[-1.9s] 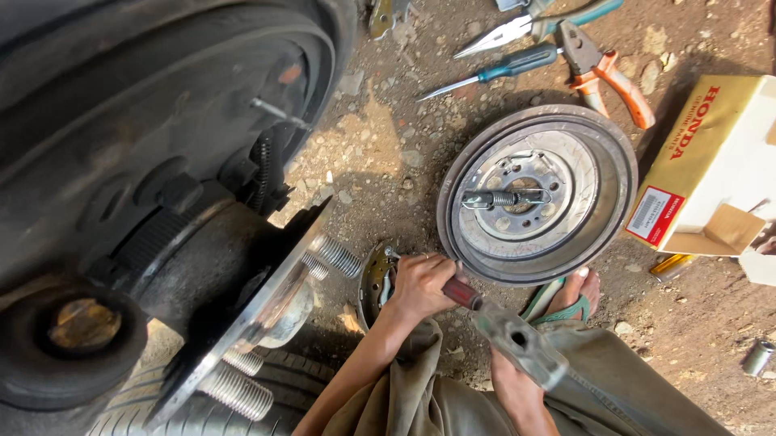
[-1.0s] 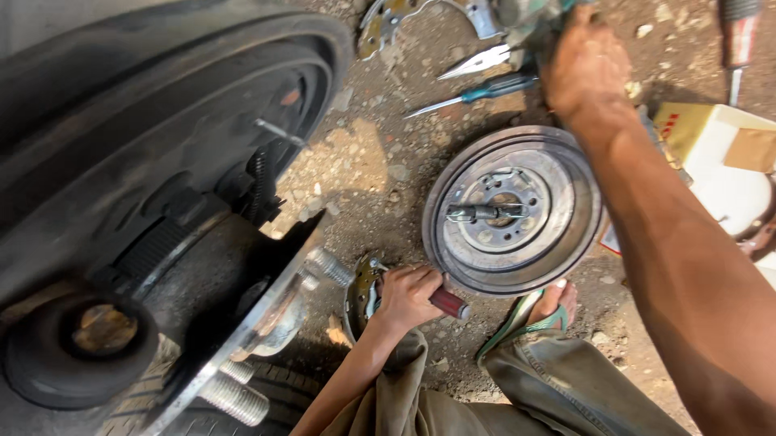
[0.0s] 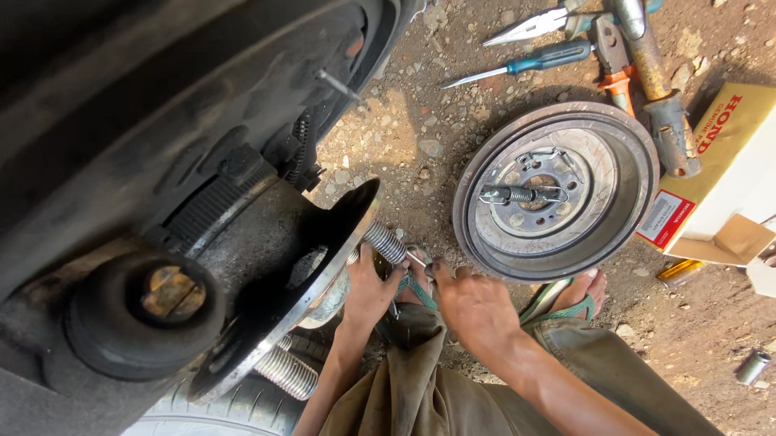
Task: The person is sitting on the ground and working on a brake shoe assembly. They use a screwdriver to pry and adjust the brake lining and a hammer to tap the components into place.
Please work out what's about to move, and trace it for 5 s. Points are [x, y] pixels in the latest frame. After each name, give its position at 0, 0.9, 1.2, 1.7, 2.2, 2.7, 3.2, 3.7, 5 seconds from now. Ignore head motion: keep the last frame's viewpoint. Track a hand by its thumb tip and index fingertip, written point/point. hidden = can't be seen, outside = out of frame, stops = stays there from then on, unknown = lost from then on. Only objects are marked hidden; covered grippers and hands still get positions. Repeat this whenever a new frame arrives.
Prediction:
red-handled flat screwdriver: [424, 266] [423, 266] [429, 271] [435, 273] [439, 281] [431, 277] [432, 270] [421, 270] [431, 260]
brake shoe with lever: [383, 285] [382, 296] [376, 298] [378, 302] [380, 300] [378, 300] [373, 301] [382, 300] [389, 299]
left hand: [404, 266]/[375, 247] [396, 249]/[377, 241] [396, 248]/[379, 248] [405, 250]/[387, 243] [400, 245]/[384, 237] [407, 252]/[390, 244] [402, 251]/[387, 248] [410, 254]/[385, 242] [409, 251]/[389, 243]
right hand: [461, 291]/[444, 265] [455, 287]/[451, 278] [456, 285]/[453, 284] [457, 286]/[457, 286] [436, 286]/[450, 301] [436, 273]/[439, 295] [452, 303]/[450, 281] [442, 298]/[428, 280] [434, 276]/[424, 264]

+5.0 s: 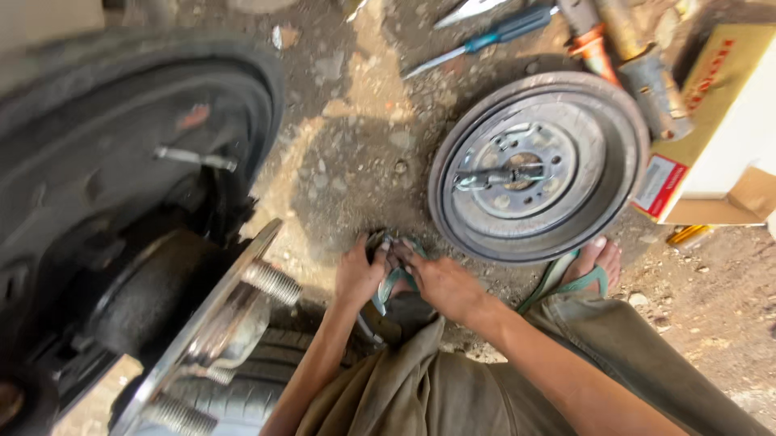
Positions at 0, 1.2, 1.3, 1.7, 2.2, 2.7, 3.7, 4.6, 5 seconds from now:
red-handled flat screwdriver: [410, 251] [395, 254] [387, 248] [406, 242] [407, 261] stops
brake shoe with lever: [377, 291] [366, 302] [367, 299] [377, 290] [369, 295] [374, 294] stops
left hand: [388, 244]/[372, 236] [384, 249]/[378, 240] [379, 247]/[375, 240] [382, 240]/[371, 238] [386, 246]/[377, 247] [387, 245]/[378, 248] [394, 245]/[386, 250] [386, 245]/[378, 246] [379, 247]/[371, 245]
right hand: [412, 267]/[405, 254] [406, 259]/[400, 250] [400, 254]/[396, 241] [398, 260]/[416, 248] [421, 286]/[412, 274] [417, 295]/[399, 265] [418, 287]/[401, 257] [400, 281]/[392, 256] [404, 267]/[406, 260]

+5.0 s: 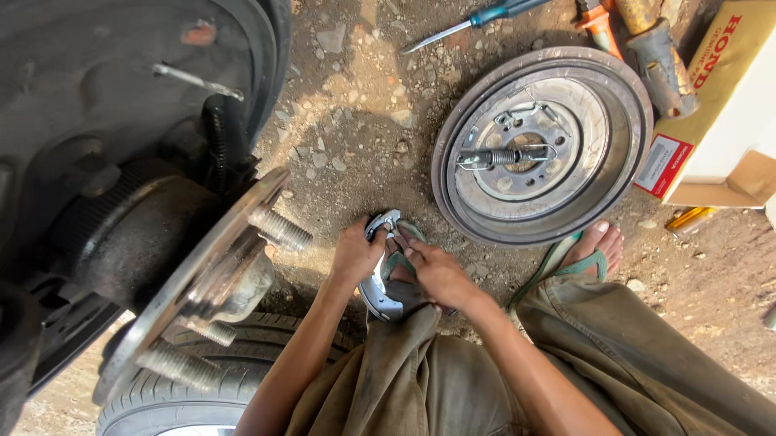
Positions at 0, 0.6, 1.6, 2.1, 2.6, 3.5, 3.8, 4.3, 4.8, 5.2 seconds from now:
red-handled flat screwdriver: [404, 245] [406, 228] [516, 283] [538, 351] [566, 352] [558, 349] [556, 374] [508, 268] [421, 247] [417, 242]
brake shoe with lever: [376, 272] [363, 275] [401, 290] [401, 325] [405, 342] [406, 351] [410, 355] [347, 333] [358, 268] [369, 264]
left hand: [380, 228]/[371, 226] [376, 227]/[376, 234] [423, 309]/[402, 258] [418, 360]/[394, 281] [402, 380]/[401, 304] [423, 385]/[412, 311] [423, 388]/[413, 326] [385, 272]/[382, 275] [363, 230]/[377, 239] [371, 221]/[372, 224]
right hand: [406, 247]/[407, 242] [403, 239]/[402, 221] [451, 295]/[440, 249] [456, 335]/[456, 282] [476, 349]/[474, 295] [466, 366]/[471, 313] [462, 370]/[469, 325] [510, 300]/[484, 229] [439, 270]/[432, 232] [432, 260]/[434, 249]

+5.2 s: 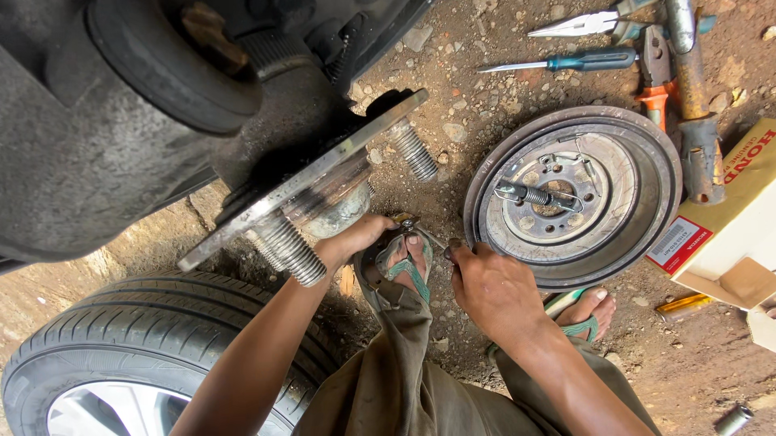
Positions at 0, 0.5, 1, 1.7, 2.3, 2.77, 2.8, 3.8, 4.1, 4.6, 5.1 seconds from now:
left hand: [392, 224]/[388, 229] [395, 214]/[384, 217] [399, 229]/[389, 230] [417, 235]/[406, 229] [412, 227]/[396, 224] [412, 227]/[403, 224] [412, 227]/[403, 225] [407, 223]/[403, 230] [406, 222]/[405, 230] [404, 219]/[405, 229] [411, 233]/[398, 232]
right hand: [458, 272]/[461, 263] [452, 262]/[458, 258] [452, 261]/[456, 261] [461, 261]/[454, 250] [457, 258]/[455, 247] [455, 257]/[453, 248] [455, 256]/[453, 248] [458, 253]/[453, 247] [458, 254]/[455, 247] [460, 255]/[454, 250] [454, 249]/[452, 248]

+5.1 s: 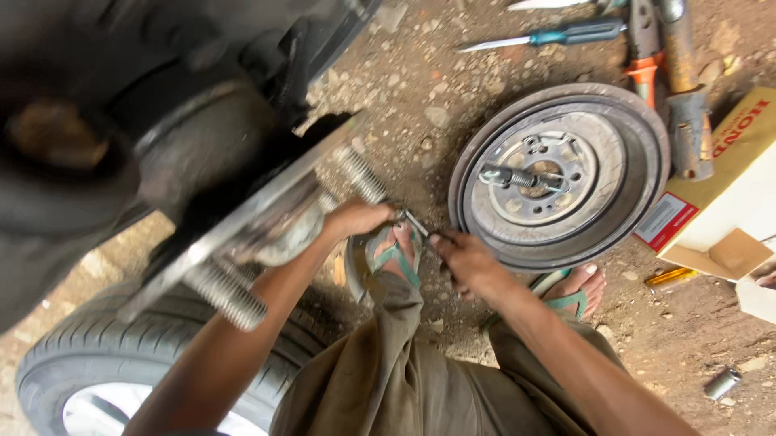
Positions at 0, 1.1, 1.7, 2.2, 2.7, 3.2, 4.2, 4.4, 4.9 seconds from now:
red-handled flat screwdriver: [428, 236] [484, 274] [550, 302] [576, 307] [582, 310] [590, 336] [570, 265] [561, 276] [548, 284]
brake shoe with lever: [360, 257] [382, 335] [411, 321] [421, 336] [424, 345] [429, 355] [382, 348] [384, 358] [375, 353]
left hand: [397, 222]/[386, 221] [429, 274]/[417, 277] [433, 348]/[426, 302] [445, 374]/[426, 332] [452, 404]/[431, 348] [443, 400]/[429, 299] [412, 290]/[431, 303] [416, 295]/[422, 336] [402, 291]/[415, 336]
right hand: [438, 239]/[438, 237] [452, 290]/[461, 246] [479, 332]/[499, 261] [485, 358]/[496, 295] [485, 360]/[506, 304] [479, 381]/[514, 324] [546, 322]/[561, 250] [542, 323]/[557, 257] [531, 330]/[545, 266]

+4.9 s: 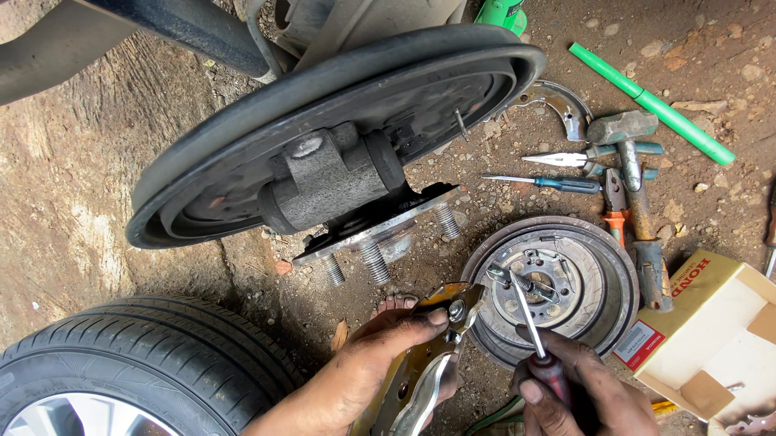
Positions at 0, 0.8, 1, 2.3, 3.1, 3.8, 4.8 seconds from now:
red-handled flat screwdriver: [541, 356] [484, 291] [472, 236] [485, 186] stops
brake shoe with lever: [415, 361] [417, 359] [424, 363] [416, 330] [400, 337] [388, 297] [377, 292]
needle-nose pliers with teal handles: [586, 159] [586, 159] [586, 159] [579, 170] [542, 358] [468, 340] [443, 313]
left hand: [445, 314]/[447, 353] [438, 323]/[429, 325] [430, 312]/[434, 316] [416, 281]/[404, 289] [404, 295]/[400, 306] [395, 301]/[389, 272] [401, 289]/[400, 272]
right hand: [527, 384]/[540, 336] [486, 328]/[485, 296] [505, 270]/[484, 238] [581, 180]/[584, 159] [540, 414]/[536, 366] [489, 405]/[489, 367] [456, 352]/[457, 335]

